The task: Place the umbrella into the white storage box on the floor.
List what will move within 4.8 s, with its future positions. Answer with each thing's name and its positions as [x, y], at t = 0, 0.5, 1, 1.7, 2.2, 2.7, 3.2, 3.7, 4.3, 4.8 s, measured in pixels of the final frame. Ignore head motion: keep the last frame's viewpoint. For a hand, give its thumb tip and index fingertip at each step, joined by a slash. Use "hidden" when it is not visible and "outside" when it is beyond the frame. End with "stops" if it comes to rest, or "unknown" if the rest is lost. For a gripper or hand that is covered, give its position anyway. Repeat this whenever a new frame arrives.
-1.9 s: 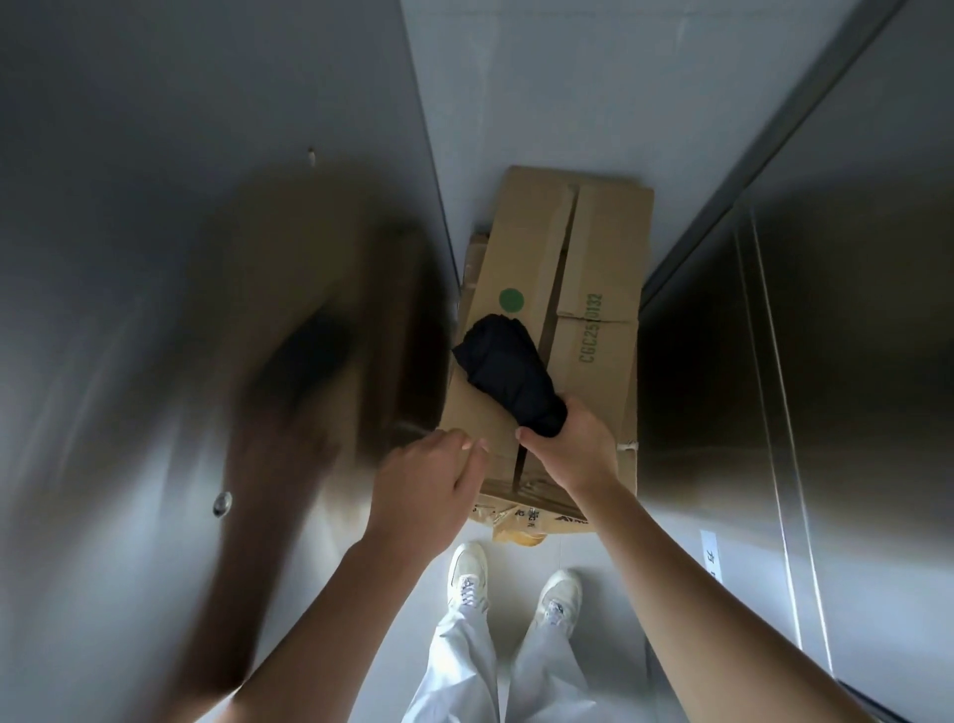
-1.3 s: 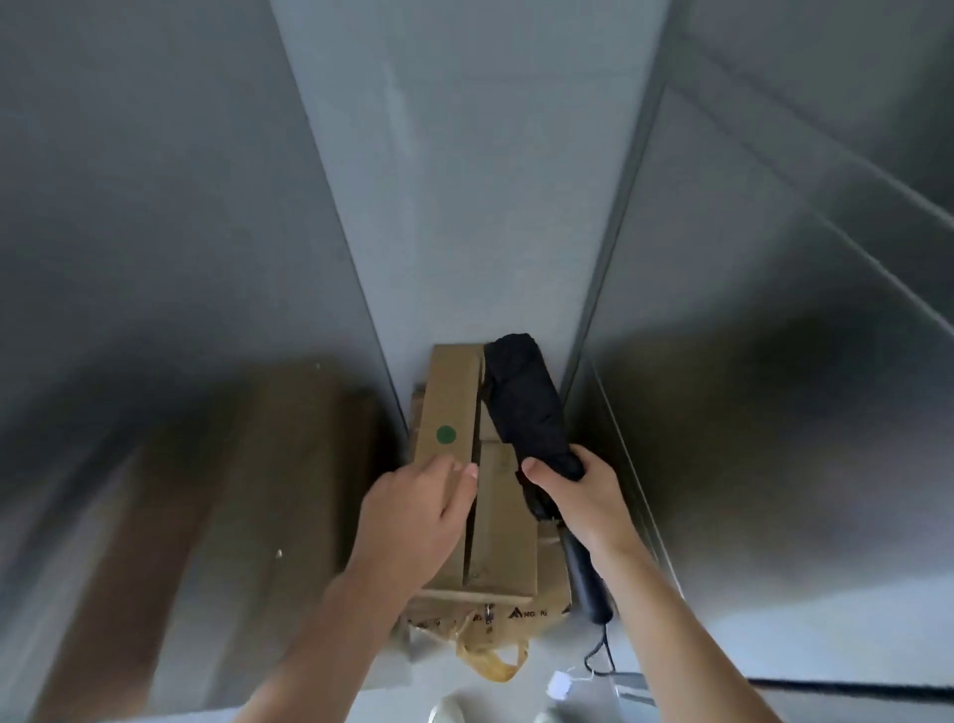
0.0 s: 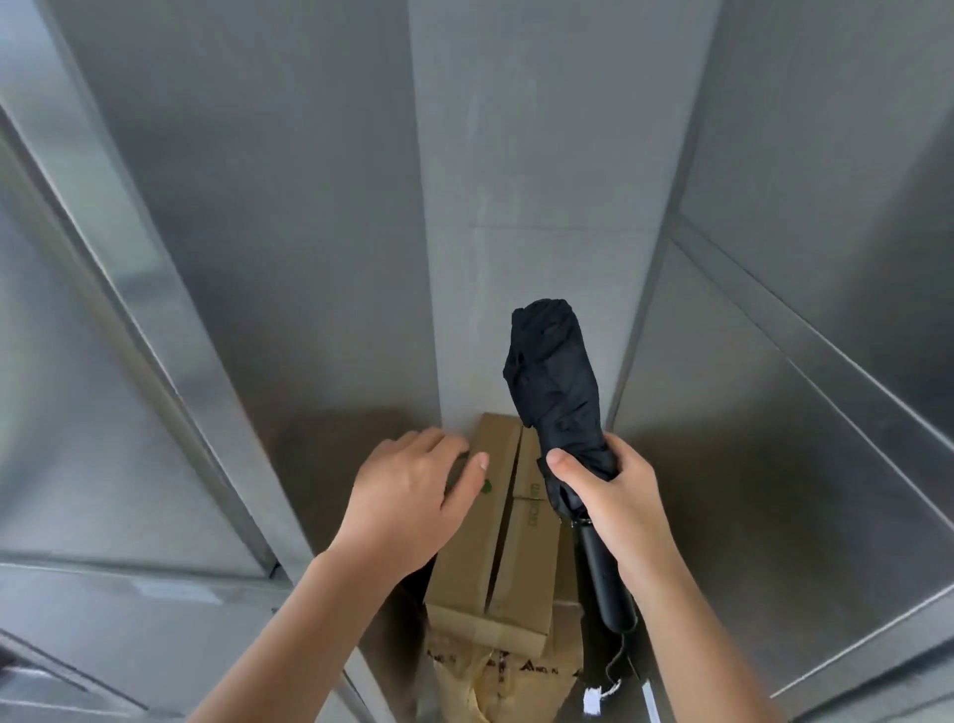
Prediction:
black folded umbrella: [574, 447] [470, 578] outside hidden hidden hidden hidden hidden hidden hidden
left hand: [476, 455]/[463, 463] [348, 597]/[351, 584] outside unknown
right hand: [549, 455]/[557, 445] [441, 599]/[455, 571] outside unknown

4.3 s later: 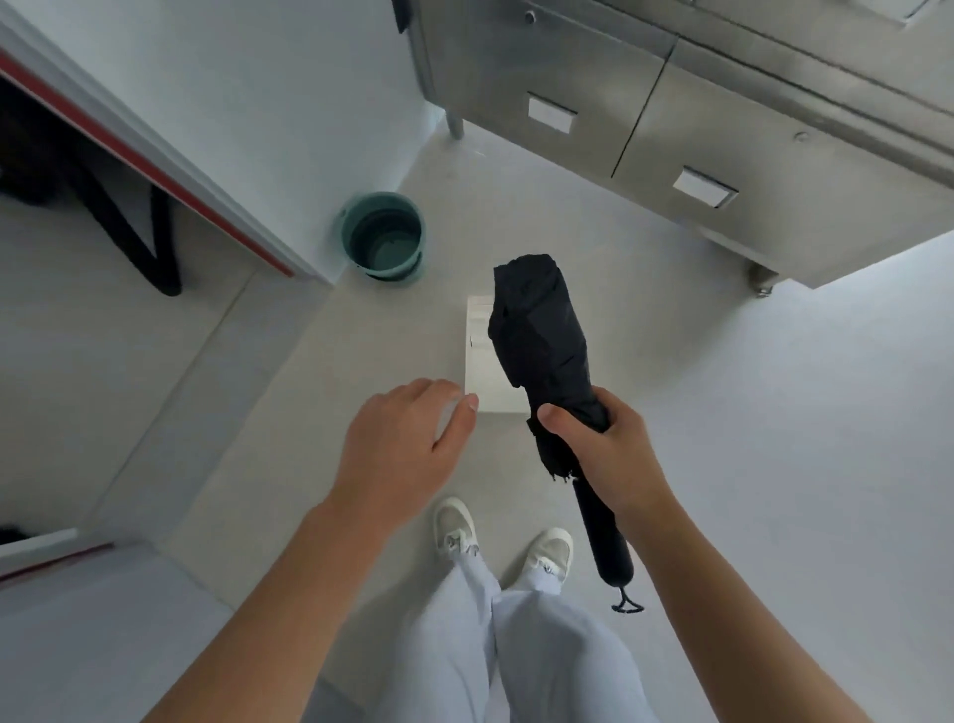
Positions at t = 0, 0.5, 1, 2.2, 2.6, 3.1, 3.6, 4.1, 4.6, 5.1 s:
black folded umbrella: [562, 405] [518, 376] [536, 355] [511, 372] [495, 366] [494, 363] [486, 367] [488, 369] [487, 369] [479, 368]
left hand: [468, 400]/[464, 406] [473, 366]/[470, 367] [486, 342]/[484, 338] [476, 355]/[474, 358] [469, 357]/[467, 361] [471, 353]/[469, 357] stops
right hand: [541, 414]/[553, 422] [510, 377]/[516, 376] [529, 350]/[537, 346] [502, 366]/[506, 364] [488, 355]/[489, 362] [501, 350]/[490, 356] [480, 353]/[497, 351] [487, 359]/[503, 341] [489, 351]/[501, 337] [486, 352]/[491, 343]

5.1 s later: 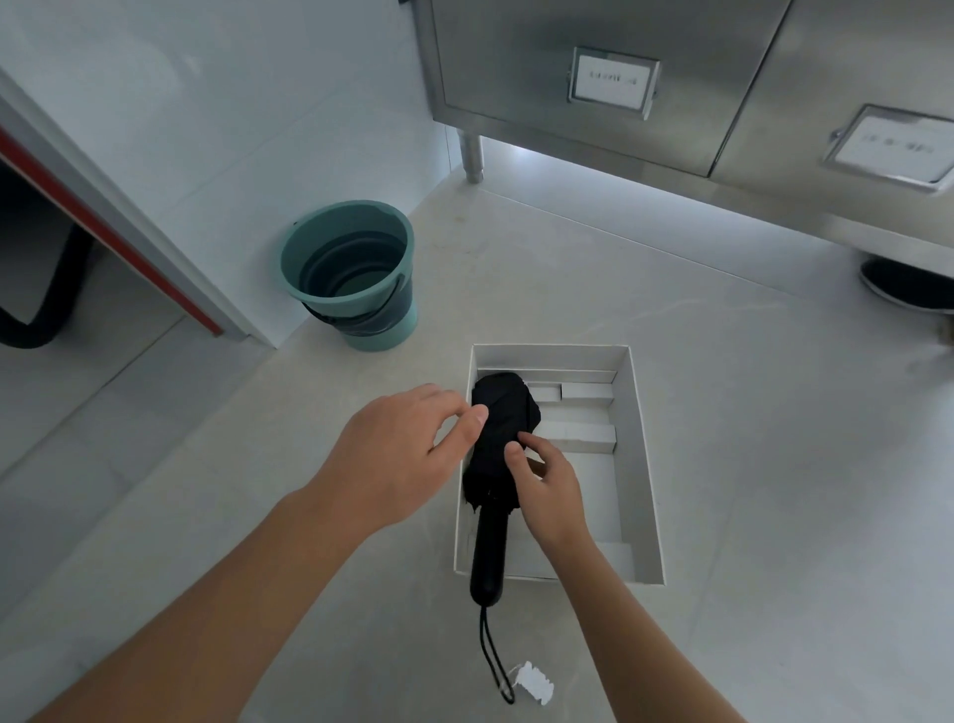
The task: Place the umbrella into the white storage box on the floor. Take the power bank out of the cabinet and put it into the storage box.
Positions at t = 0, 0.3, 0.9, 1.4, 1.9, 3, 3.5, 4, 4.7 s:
left hand: [476, 406]/[469, 434] [476, 408]/[469, 432] [525, 339]/[510, 356] [595, 347]/[571, 349] [611, 309]/[581, 322] unknown
right hand: [510, 443]/[519, 430] [498, 454]/[510, 428] [610, 332]/[619, 301] [685, 359]/[697, 318] [657, 309]/[666, 287] unknown

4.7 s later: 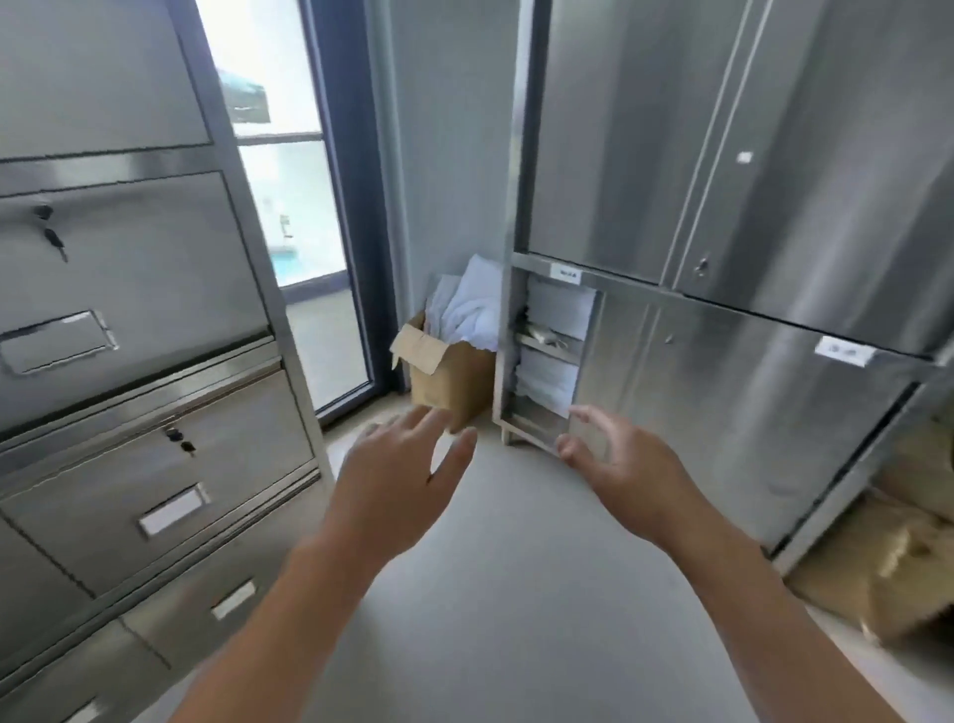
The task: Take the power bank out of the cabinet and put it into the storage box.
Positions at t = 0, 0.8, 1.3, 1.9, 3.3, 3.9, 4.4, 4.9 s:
left hand: [470, 430]/[462, 428] outside outside [569, 323]/[552, 336] [516, 253]/[509, 265] [510, 256]/[506, 269] [507, 266]/[503, 278] [503, 282]/[500, 292]
right hand: [561, 436]/[568, 405] outside outside [639, 338]/[633, 311] [544, 266]/[543, 260] [532, 273]/[535, 273] [526, 286]/[528, 289] [523, 301]/[527, 304]

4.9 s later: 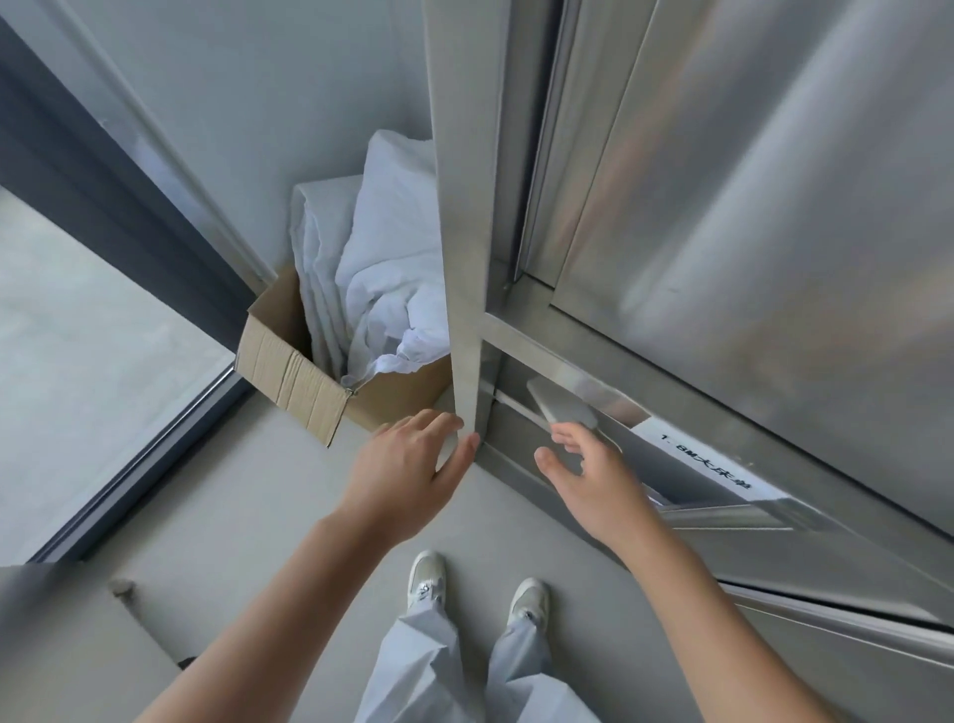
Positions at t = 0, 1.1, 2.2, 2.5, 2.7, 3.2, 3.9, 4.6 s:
white power bank: [560, 405] [559, 402] [524, 511] [463, 509] [349, 547] [13, 708] outside hidden
left hand: [471, 434]/[460, 436] [471, 435]/[468, 434] [407, 577]/[407, 546] [305, 600]/[320, 559] [137, 668]/[180, 593] outside outside unknown
right hand: [538, 450]/[548, 429] [550, 428]/[575, 426] [525, 569]/[543, 514] [463, 586]/[471, 527] [346, 632]/[357, 553] outside/[36, 705] outside unknown

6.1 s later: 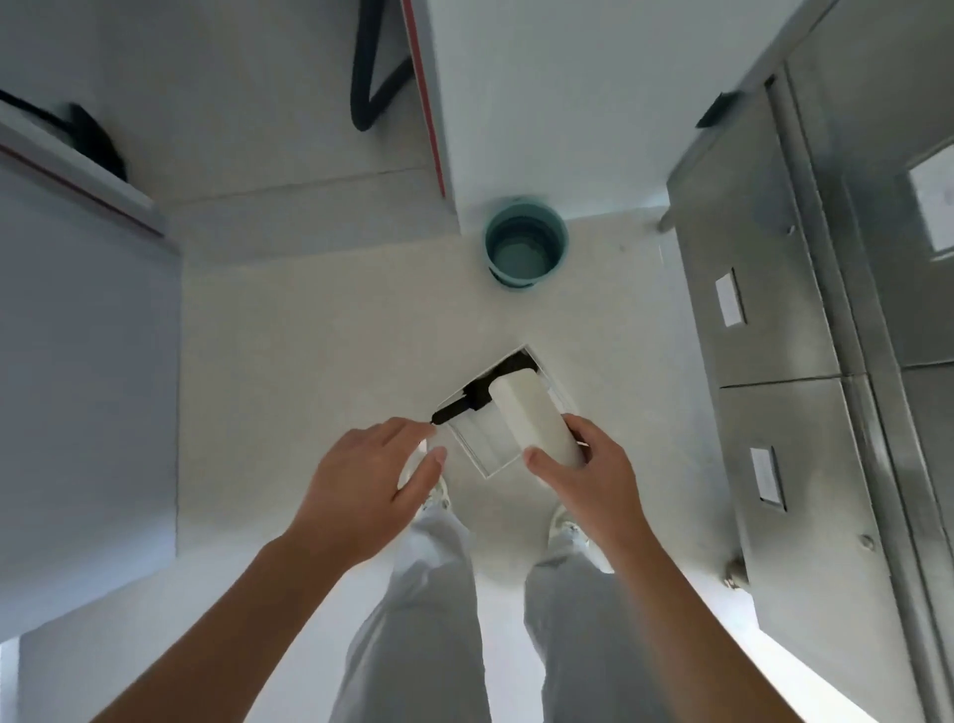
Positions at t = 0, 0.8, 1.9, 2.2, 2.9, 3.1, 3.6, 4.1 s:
white power bank: [535, 419] [495, 428] [512, 417] [500, 413] [491, 424] [495, 416] [531, 400] [534, 398]
left hand: [438, 447]/[433, 435] [451, 433]/[447, 435] [480, 421]/[475, 424] [472, 427]/[467, 431] [469, 426]/[466, 434] [472, 426]/[469, 435] [491, 413]/[487, 423] [504, 412]/[497, 421]
right hand: [526, 452]/[541, 429] [490, 437]/[498, 444] [518, 432]/[522, 411] [503, 427]/[510, 409] [495, 431]/[498, 423] [501, 419]/[502, 417] [529, 406]/[532, 411] [534, 399]/[533, 407]

